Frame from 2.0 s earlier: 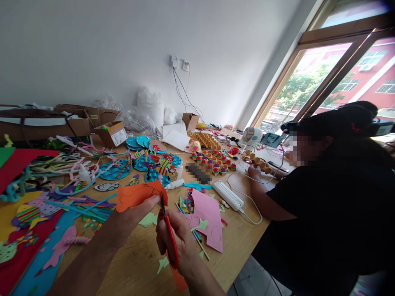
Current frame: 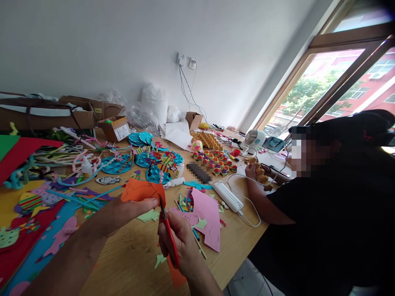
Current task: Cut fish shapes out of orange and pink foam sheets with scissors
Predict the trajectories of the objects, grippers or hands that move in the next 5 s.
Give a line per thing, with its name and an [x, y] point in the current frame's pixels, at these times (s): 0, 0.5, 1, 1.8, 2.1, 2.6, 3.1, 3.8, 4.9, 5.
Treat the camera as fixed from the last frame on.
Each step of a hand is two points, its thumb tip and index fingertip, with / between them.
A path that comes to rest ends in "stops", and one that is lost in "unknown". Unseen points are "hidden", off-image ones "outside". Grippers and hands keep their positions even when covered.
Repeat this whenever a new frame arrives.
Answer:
orange foam fish piece: [143, 191] [143, 189] [144, 188] [146, 185] [148, 187] [148, 187] [150, 184] stops

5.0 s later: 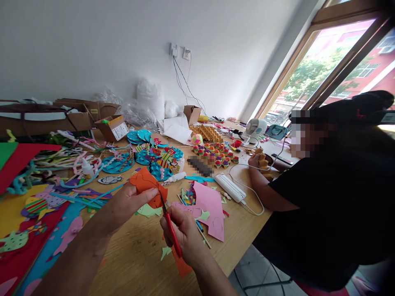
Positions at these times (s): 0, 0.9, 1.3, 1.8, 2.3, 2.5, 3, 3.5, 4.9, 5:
orange foam fish piece: [148, 184] [151, 185] [154, 187] [154, 187] [156, 187] [155, 187] [155, 188] [153, 188] [153, 197] [154, 197]
right hand: [160, 219]/[168, 232] [158, 216]/[166, 231] [165, 214]/[165, 230] [167, 213]/[166, 231] [169, 211]/[170, 228] [168, 212]/[169, 229] [169, 211]/[169, 230] [165, 214]/[167, 232] [162, 221]/[168, 237] [163, 221]/[169, 237]

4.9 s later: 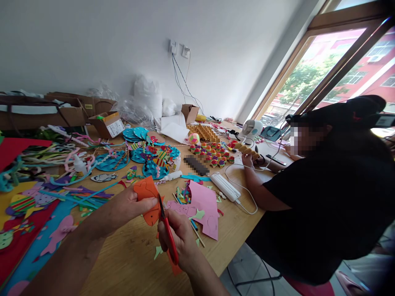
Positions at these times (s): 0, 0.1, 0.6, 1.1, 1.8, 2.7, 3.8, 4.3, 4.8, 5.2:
red-handled scissors: [167, 227] [167, 227] [168, 229] [167, 229] [182, 231] [190, 186] [153, 208] [157, 206] [158, 207] [160, 208]
orange foam fish piece: [147, 196] [148, 196] [148, 200] [148, 193] [147, 181] [163, 181] [146, 164] [149, 166] [152, 168] [154, 170]
left hand: [158, 200]/[158, 206] [158, 200]/[159, 205] [159, 204]/[159, 212] [157, 196]/[157, 203] [152, 184]/[150, 191] [158, 185]/[160, 191] [146, 171]/[148, 171] unknown
right hand: [156, 220]/[162, 236] [157, 220]/[163, 236] [156, 222]/[162, 241] [158, 220]/[162, 238] [177, 227]/[177, 246] [169, 185]/[176, 183] [141, 195]/[141, 216] [145, 193]/[144, 211] [149, 195]/[146, 212] [152, 195]/[149, 214]

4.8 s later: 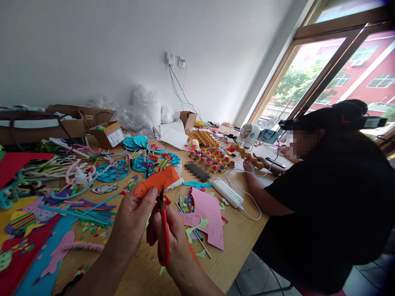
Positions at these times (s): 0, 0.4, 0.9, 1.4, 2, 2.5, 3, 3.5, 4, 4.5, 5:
red-handled scissors: [164, 220] [166, 221] [168, 221] [170, 223] [171, 227] [170, 231] [170, 230] [170, 229] [171, 229] [170, 231] [172, 225]
orange foam fish piece: [156, 180] [158, 181] [160, 181] [161, 184] [165, 187] [165, 191] [165, 192] [166, 192] [166, 192] [164, 192] [164, 188]
right hand: [155, 208]/[152, 226] [158, 209]/[154, 227] [160, 212]/[156, 228] [158, 214]/[162, 232] [163, 219]/[164, 237] [157, 221]/[165, 243] [158, 222]/[165, 242] [159, 222]/[163, 240] [156, 224]/[165, 240] [156, 229]/[166, 242] [166, 219]/[166, 241]

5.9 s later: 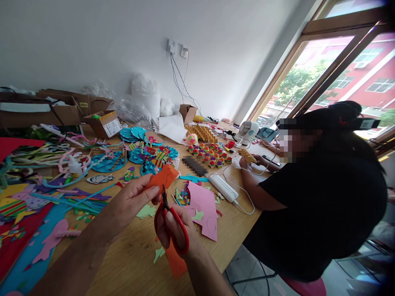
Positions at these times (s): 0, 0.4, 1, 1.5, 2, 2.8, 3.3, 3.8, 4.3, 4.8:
orange foam fish piece: [162, 180] [160, 181] [157, 186] [157, 186] [157, 187] [156, 190] stops
left hand: [161, 186]/[161, 196] [164, 187]/[160, 191] [165, 187]/[167, 188] [164, 186]/[164, 192] [163, 186]/[165, 192] [161, 185]/[163, 189] [162, 186]/[166, 188] [163, 186]/[167, 188] [163, 187]/[166, 189] [162, 186]/[164, 193]

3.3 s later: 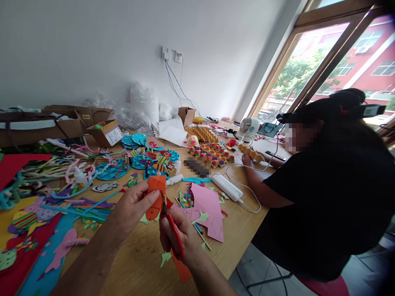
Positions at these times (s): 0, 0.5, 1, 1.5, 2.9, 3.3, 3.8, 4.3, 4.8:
left hand: [162, 190]/[166, 191] [162, 190]/[167, 192] [162, 191]/[166, 193] [162, 190]/[164, 197] stops

